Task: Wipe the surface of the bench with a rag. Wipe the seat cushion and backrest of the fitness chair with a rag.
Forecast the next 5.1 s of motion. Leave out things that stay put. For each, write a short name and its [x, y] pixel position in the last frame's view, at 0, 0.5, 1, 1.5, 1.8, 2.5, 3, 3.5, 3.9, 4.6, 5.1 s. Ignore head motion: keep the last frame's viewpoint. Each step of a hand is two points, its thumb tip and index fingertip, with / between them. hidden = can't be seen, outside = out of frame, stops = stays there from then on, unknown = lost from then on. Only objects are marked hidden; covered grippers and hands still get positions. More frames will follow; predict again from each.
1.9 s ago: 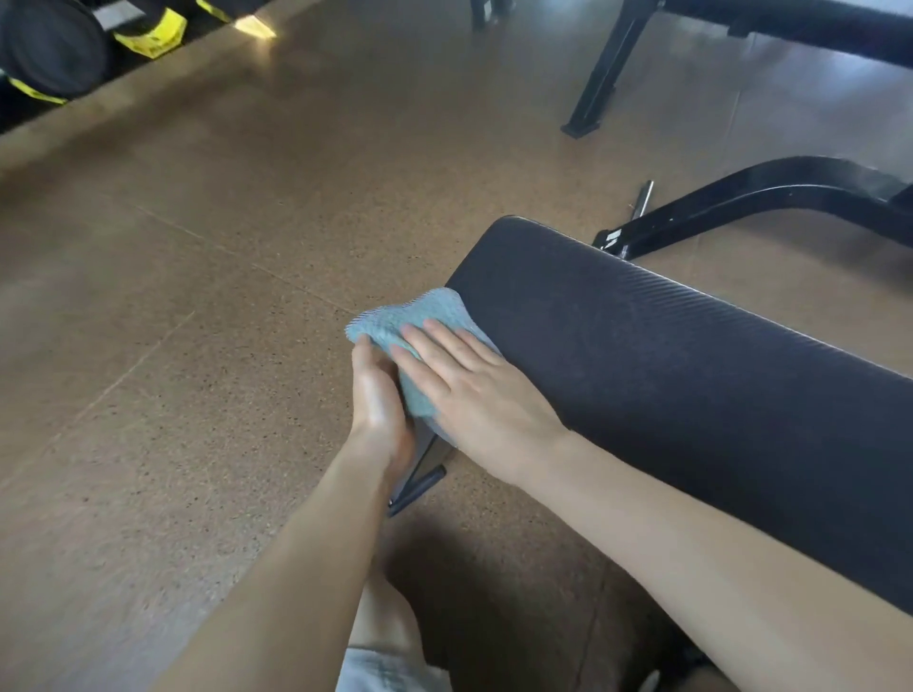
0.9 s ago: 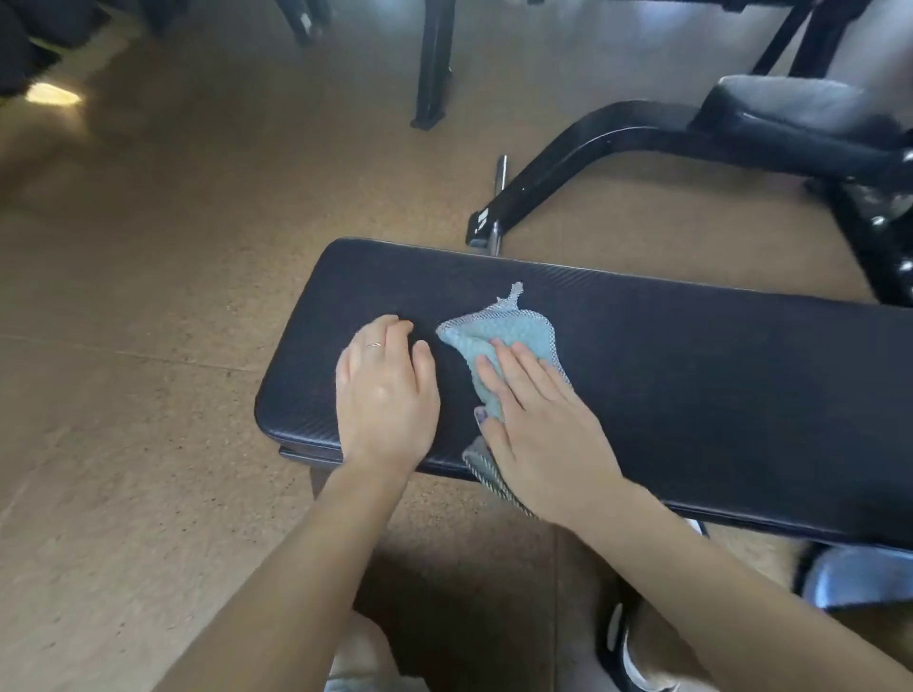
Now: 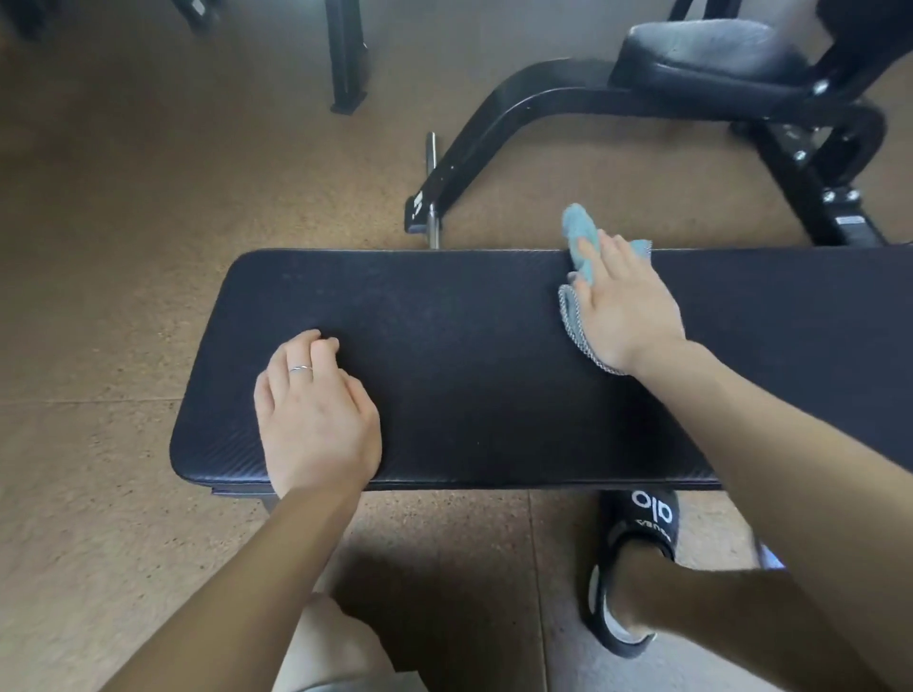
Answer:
light blue rag: [592, 278] [574, 338] [553, 370] [492, 335] [517, 333] [346, 407] [200, 400] [223, 391] outside hidden outside
left hand: [331, 372]/[327, 352] [347, 369]/[324, 354] [438, 369]/[424, 334] [375, 351]/[378, 322] [214, 369]/[209, 347] [167, 429]/[217, 428] [162, 424]/[207, 401] [97, 275]/[150, 290] outside unknown
right hand: [578, 274]/[586, 247] [561, 383]/[562, 334] [532, 421]/[529, 361] [466, 376]/[477, 323] [504, 367]/[503, 318] [361, 486]/[339, 412] [158, 444]/[155, 392] [157, 316]/[220, 359] outside unknown

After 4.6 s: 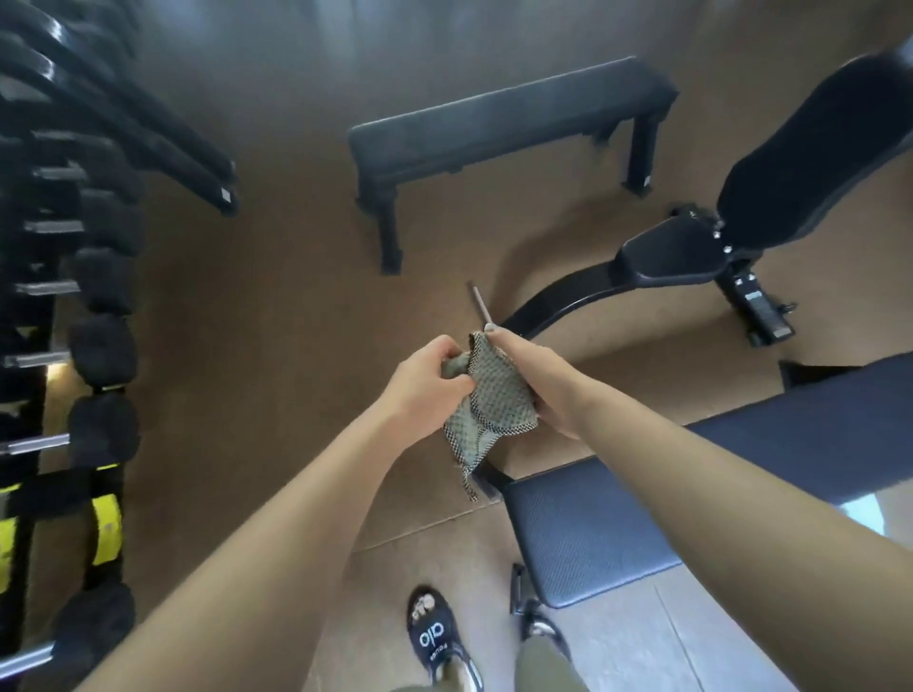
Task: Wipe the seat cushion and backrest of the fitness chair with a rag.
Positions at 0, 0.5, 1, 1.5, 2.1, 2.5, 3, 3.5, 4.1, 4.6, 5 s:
light blue rag: [488, 399] [508, 298] [535, 177] [583, 116] [712, 102] [773, 74] [751, 115] [710, 197] [683, 237] [677, 245] [684, 245]
left hand: [467, 378]/[466, 370] [505, 253]/[502, 262] [551, 133]/[543, 137] [598, 58]/[606, 54] [726, 104]/[719, 97] [770, 64]/[778, 64] [741, 121]/[754, 101] [703, 216]/[713, 192] [702, 247]/[699, 245] [689, 254]/[684, 253] [683, 256]/[686, 254]
right hand: [482, 327]/[470, 364] [527, 241]/[505, 280] [555, 132]/[539, 165] [600, 142]/[595, 131] [744, 91]/[713, 102] [788, 66]/[763, 78] [744, 137]/[726, 150] [736, 217]/[737, 221] [724, 248]/[728, 248] stops

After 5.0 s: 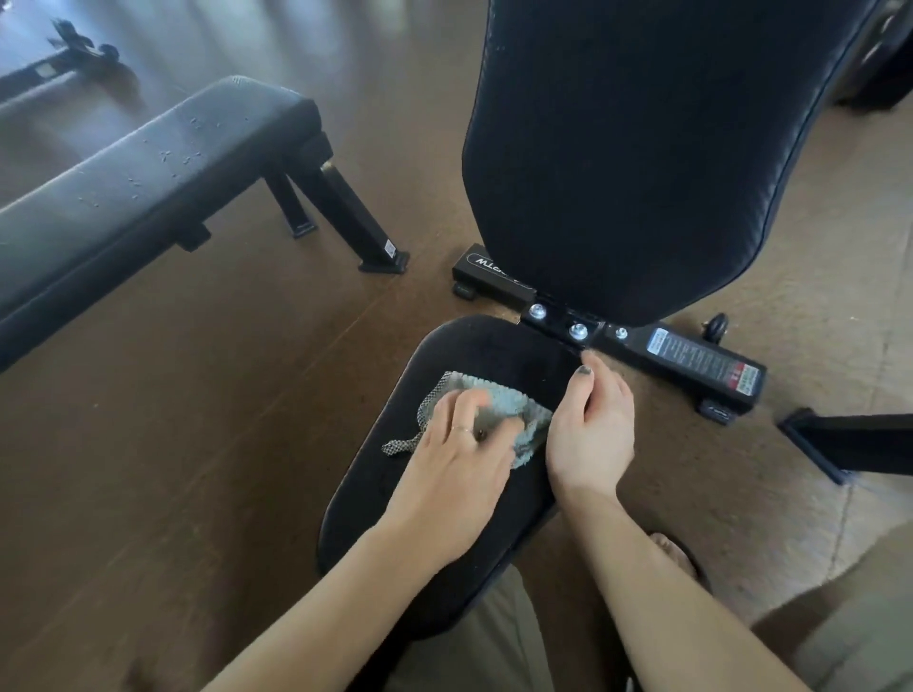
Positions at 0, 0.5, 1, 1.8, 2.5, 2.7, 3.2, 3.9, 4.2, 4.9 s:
light blue rag: [482, 414] [514, 358] [511, 337] [491, 381] [416, 351] [376, 467] [439, 409] [428, 552] [485, 461] [539, 427]
left hand: [499, 451]/[504, 431] [525, 391]/[538, 371] [512, 365]/[530, 330] [490, 418]/[520, 392] [393, 366]/[403, 363] [348, 492]/[364, 452] [441, 445]/[466, 391] [417, 622]/[473, 556] [481, 495]/[516, 447] [538, 475]/[569, 414]
right hand: [595, 373]/[587, 350] [596, 371]/[588, 350] [600, 374]/[588, 349] [594, 374]/[584, 349] [594, 372]/[587, 352] [590, 377]/[584, 355] [589, 378]/[583, 356] [585, 378]/[583, 357] [582, 378]/[584, 358] [610, 373]/[590, 370]

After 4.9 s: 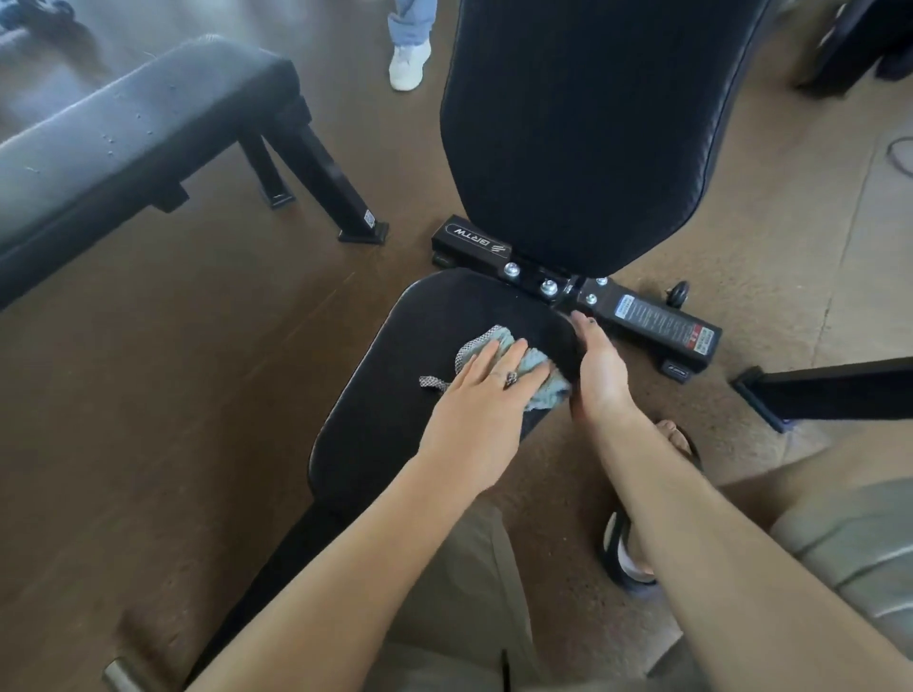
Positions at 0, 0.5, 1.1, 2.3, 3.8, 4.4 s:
light blue rag: [511, 367] [541, 314] [554, 320] [393, 513] [348, 461] [453, 350]
left hand: [509, 410]/[538, 355] [532, 342]/[565, 307] [548, 344]/[575, 315] [393, 544]/[421, 560] [351, 486]/[346, 439] [466, 367]/[471, 315]
right hand: [575, 320]/[558, 320] [588, 331]/[545, 324] [615, 339]/[557, 330] [577, 332]/[548, 342] [579, 334]/[565, 339] [581, 335]/[572, 340]

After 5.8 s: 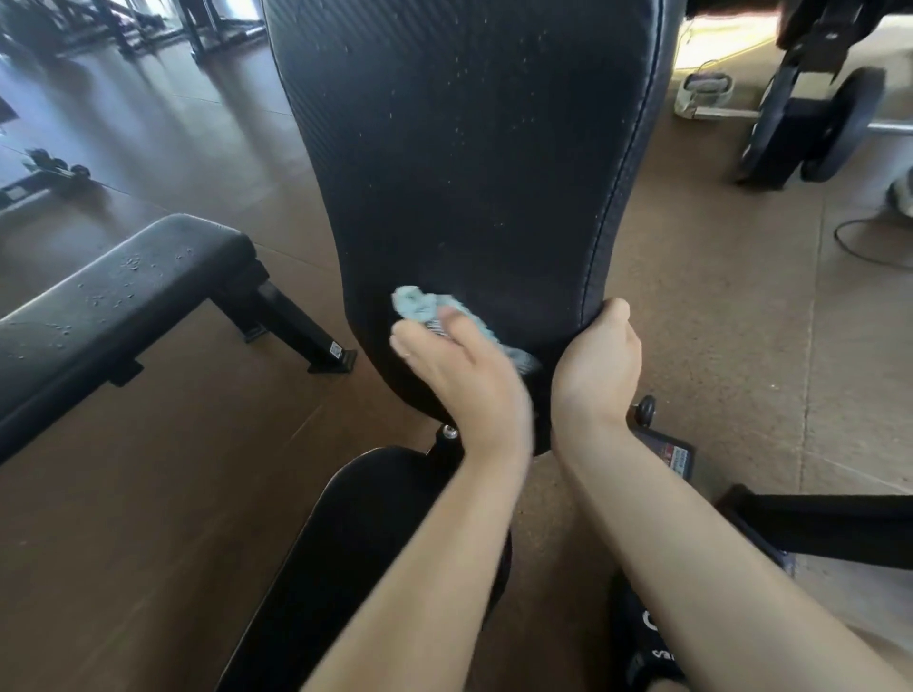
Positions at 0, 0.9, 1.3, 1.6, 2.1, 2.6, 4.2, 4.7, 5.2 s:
light blue rag: [454, 325] [463, 273] [558, 276] [384, 286] [349, 297] [352, 256] [531, 382] [437, 329] [417, 141]
left hand: [441, 309]/[445, 319] [449, 264]/[441, 270] [571, 277]/[538, 288] [359, 270]/[365, 274] [322, 283]/[328, 286] [319, 235]/[326, 239] [505, 358]/[494, 360] [435, 306]/[417, 308] [425, 141]/[408, 147]
right hand: [615, 322]/[571, 331] [606, 304]/[558, 307] [601, 303]/[552, 310] [598, 311]/[565, 310] [609, 314]/[563, 312] [610, 315]/[586, 312] [605, 306]/[557, 313] [614, 309]/[568, 312] [625, 251]/[555, 267]

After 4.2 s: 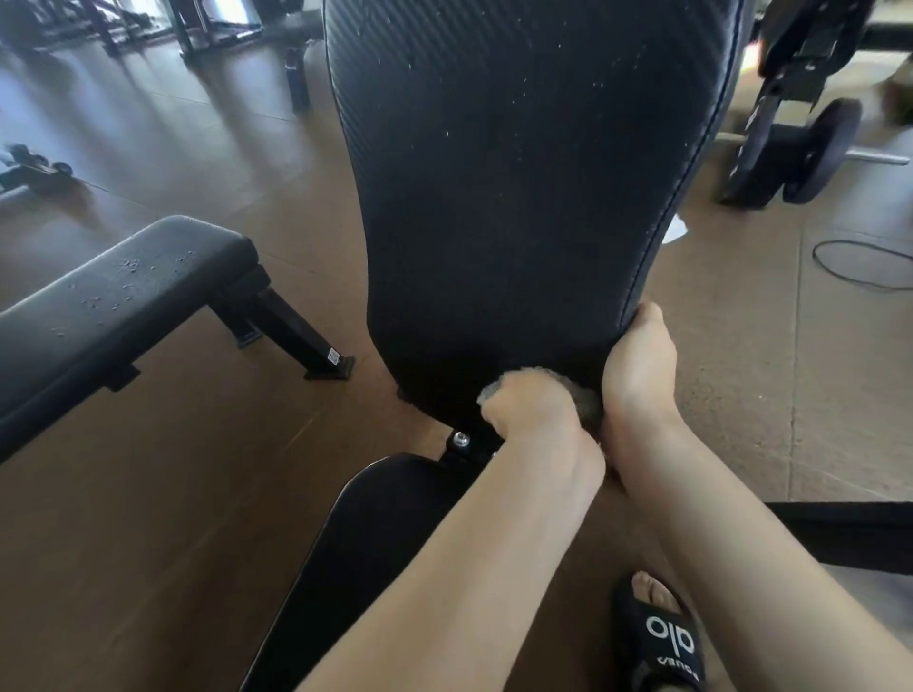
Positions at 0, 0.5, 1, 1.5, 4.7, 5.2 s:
light blue rag: [549, 391] [465, 338] [471, 156] [425, 49] hidden hidden
left hand: [525, 367]/[511, 368] [465, 315]/[444, 316] [480, 156]/[460, 161] [420, 41]/[401, 68] unknown
right hand: [635, 318]/[585, 324] [638, 321]/[593, 323] [656, 266]/[586, 280] [702, 191]/[616, 195] unknown

